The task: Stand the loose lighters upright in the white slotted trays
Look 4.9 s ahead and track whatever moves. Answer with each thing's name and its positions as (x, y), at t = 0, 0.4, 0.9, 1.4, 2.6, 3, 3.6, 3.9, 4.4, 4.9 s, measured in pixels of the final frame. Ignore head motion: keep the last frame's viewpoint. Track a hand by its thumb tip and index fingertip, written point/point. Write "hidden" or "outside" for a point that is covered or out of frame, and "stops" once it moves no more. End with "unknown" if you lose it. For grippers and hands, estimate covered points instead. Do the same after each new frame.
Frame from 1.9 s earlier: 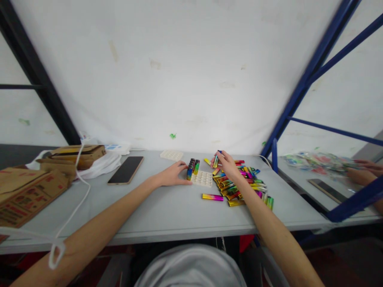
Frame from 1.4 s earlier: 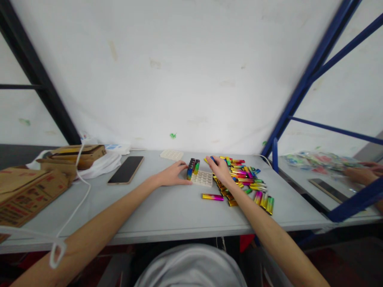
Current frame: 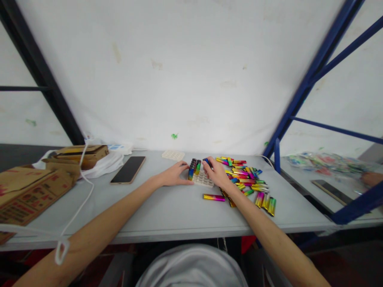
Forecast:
blue and gold lighter: (209, 164) (201, 168) (198, 170) stops
red and gold lighter: hidden hidden hidden hidden (217, 159) (214, 164) (212, 167) (210, 168) (207, 167) (203, 169)
right hand: (202, 162)/(204, 167) (198, 167)/(203, 173) (196, 170)/(199, 170) (204, 166)/(209, 170) (214, 156)/(216, 158) (210, 156)/(214, 168) (209, 159)/(212, 171) (207, 160)/(211, 173) (206, 158)/(201, 167) (199, 168)/(201, 168)

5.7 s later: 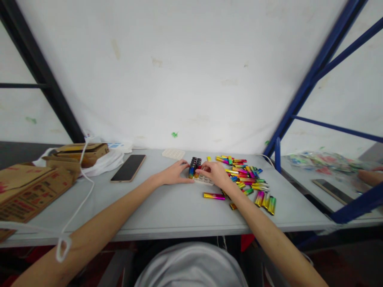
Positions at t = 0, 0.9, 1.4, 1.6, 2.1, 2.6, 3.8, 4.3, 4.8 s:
magenta and gold lighter: (214, 196) (213, 192) (211, 172) (211, 164) (212, 162) (213, 167) (198, 171) (196, 174) (196, 174)
right hand: (195, 171)/(201, 174) (207, 197)/(209, 191) unknown

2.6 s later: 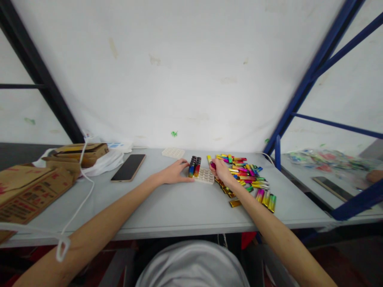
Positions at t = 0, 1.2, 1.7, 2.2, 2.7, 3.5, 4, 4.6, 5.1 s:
magenta and gold lighter: (213, 165) (198, 170) (196, 172) stops
silver and gold lighter: hidden hidden hidden hidden hidden (221, 158) (215, 160) (211, 162) (217, 158)
right hand: (210, 156)/(215, 169) (198, 168)/(201, 168) (201, 166)/(208, 171) (220, 165)/(221, 163) (215, 161)/(220, 170) (221, 159)/(219, 156) (211, 156)/(212, 156) (205, 164)/(202, 164) (208, 158)/(209, 157)

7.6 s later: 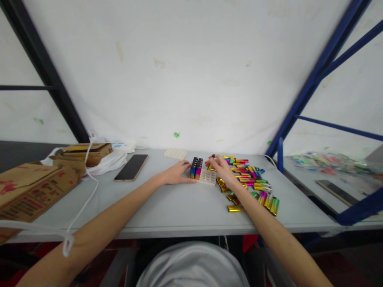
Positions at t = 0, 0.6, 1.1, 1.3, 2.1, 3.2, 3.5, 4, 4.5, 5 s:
silver and gold lighter: (211, 163) (206, 165) stops
red and gold lighter: hidden hidden hidden hidden hidden (221, 158) (217, 163) (218, 160) (217, 164) (213, 164)
right hand: (208, 159)/(209, 160) (204, 165)/(205, 163) (204, 167)/(203, 162) (204, 167)/(204, 163) (210, 162)/(207, 163) (219, 156)/(215, 156) (211, 160)/(214, 163) (213, 155)/(216, 165) (211, 163)/(215, 170) (207, 160)/(211, 168)

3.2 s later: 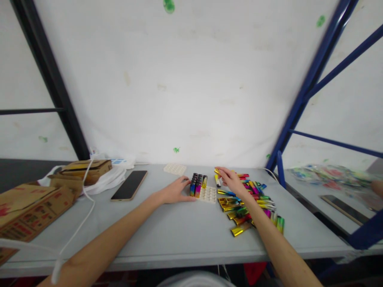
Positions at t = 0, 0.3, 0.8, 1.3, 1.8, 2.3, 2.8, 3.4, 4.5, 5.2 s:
red and gold lighter: (221, 173) (217, 179) (218, 176) (217, 180) (213, 181) (206, 183) stops
right hand: (219, 171)/(215, 171) (212, 176)/(215, 179) (213, 171)/(217, 181) (212, 179)/(216, 186) (207, 176)/(212, 184) (205, 183)/(207, 188) (210, 177)/(212, 185) (218, 180)/(216, 178) (215, 168)/(220, 182) (215, 167)/(211, 179)

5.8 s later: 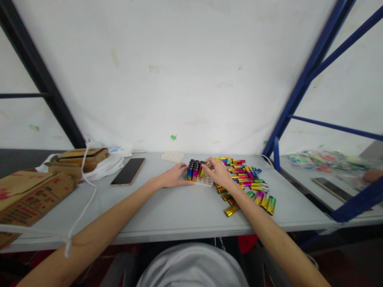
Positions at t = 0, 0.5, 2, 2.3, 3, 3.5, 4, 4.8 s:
green and gold lighter: hidden hidden (224, 157) (217, 160) (214, 161) (213, 166) (209, 165) (201, 175)
right hand: (202, 165)/(204, 166) (200, 170)/(201, 170) (222, 156)/(221, 154) (211, 160)/(215, 161) (210, 157)/(210, 166) (211, 157)/(215, 170) (204, 162)/(205, 167) (198, 170)/(202, 169)

